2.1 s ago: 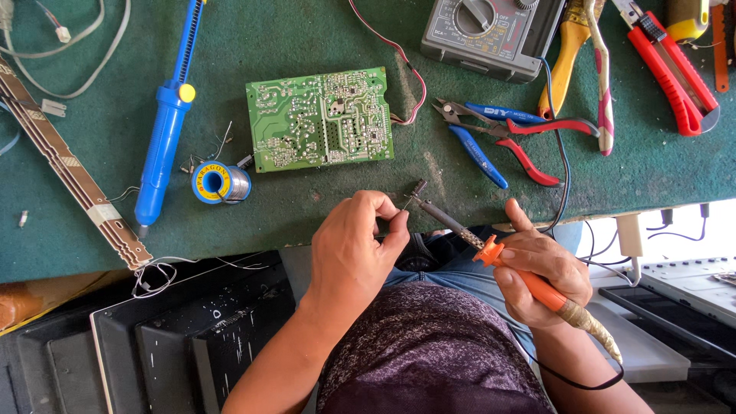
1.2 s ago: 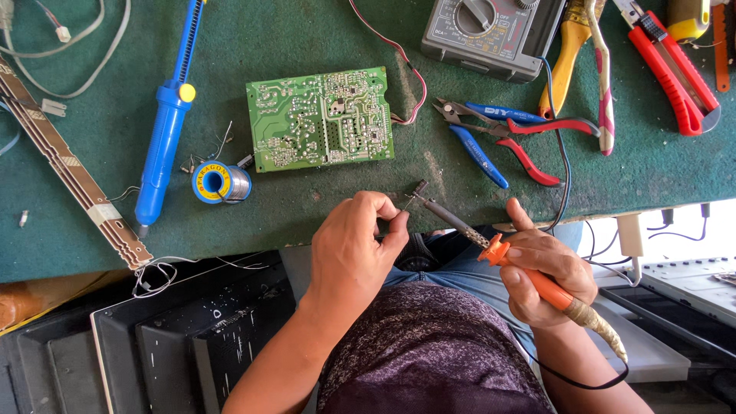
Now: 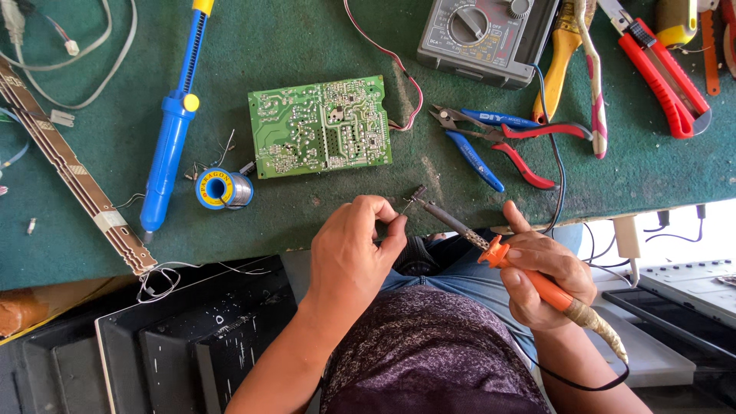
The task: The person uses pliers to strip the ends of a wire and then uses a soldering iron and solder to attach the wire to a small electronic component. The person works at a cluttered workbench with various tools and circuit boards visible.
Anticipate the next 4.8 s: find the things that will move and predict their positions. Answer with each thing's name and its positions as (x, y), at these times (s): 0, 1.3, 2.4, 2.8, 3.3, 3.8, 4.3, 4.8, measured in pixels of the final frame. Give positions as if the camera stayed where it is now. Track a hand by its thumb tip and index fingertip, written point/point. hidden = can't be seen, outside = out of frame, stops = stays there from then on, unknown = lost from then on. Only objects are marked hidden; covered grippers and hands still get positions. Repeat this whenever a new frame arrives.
orange-handled soldering iron: (514, 266) (534, 240) (527, 243) (539, 223) (525, 187) (518, 189) (564, 286) (538, 352)
small black capacitor with wire leads: (417, 193) (437, 212) (472, 242) (458, 234) (464, 207) (459, 205) (408, 181) (401, 187)
left hand: (399, 219)/(386, 219) (405, 235)/(395, 234) (432, 264)/(427, 264) (461, 253)/(452, 231) (472, 242)/(462, 211) (469, 238)/(454, 210) (407, 191)/(408, 166) (403, 196)/(408, 182)
right hand: (510, 270)/(512, 258) (498, 259)/(510, 254) (493, 267)/(502, 259) (482, 247)/(530, 238) (482, 218)/(527, 192) (480, 217)/(528, 191) (577, 308)/(564, 290) (537, 367)/(540, 344)

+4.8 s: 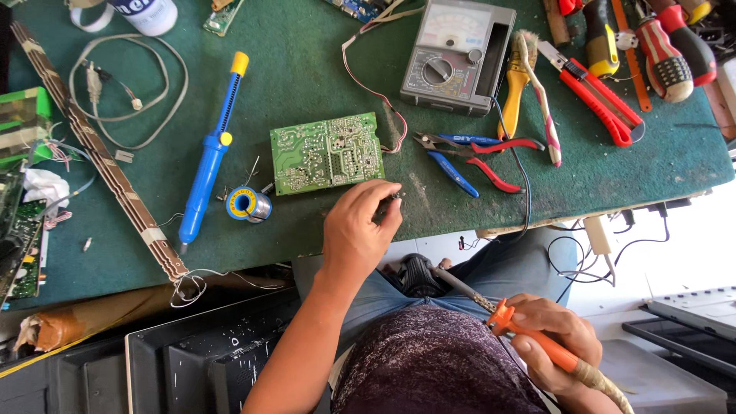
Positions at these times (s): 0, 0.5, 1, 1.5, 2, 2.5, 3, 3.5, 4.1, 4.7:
orange-handled soldering iron: (520, 330) (531, 339) (533, 342) (547, 321) (569, 280) (540, 304) (529, 332) (516, 338) (506, 343) (504, 353)
blue and yellow solder spool: (247, 205) (247, 205) (247, 205) (247, 205) (287, 215) (290, 220) stops
left hand: (394, 200)/(397, 187) (398, 209)/(397, 200) (387, 208)/(391, 203) (264, 212)/(211, 193) (297, 220)/(272, 204) (415, 312)/(420, 292) (413, 312)/(419, 292) (416, 307)/(420, 281) (395, 282)/(392, 277) (332, 288)/(325, 303)
right hand: (520, 343)/(522, 324) (537, 354)/(532, 333) (531, 342)/(525, 329) (543, 321)/(523, 321) (584, 275)/(574, 279) (554, 295)/(538, 304) (532, 328)/(531, 327) (510, 352)/(518, 337) (494, 351)/(496, 355) (509, 368)/(508, 345)

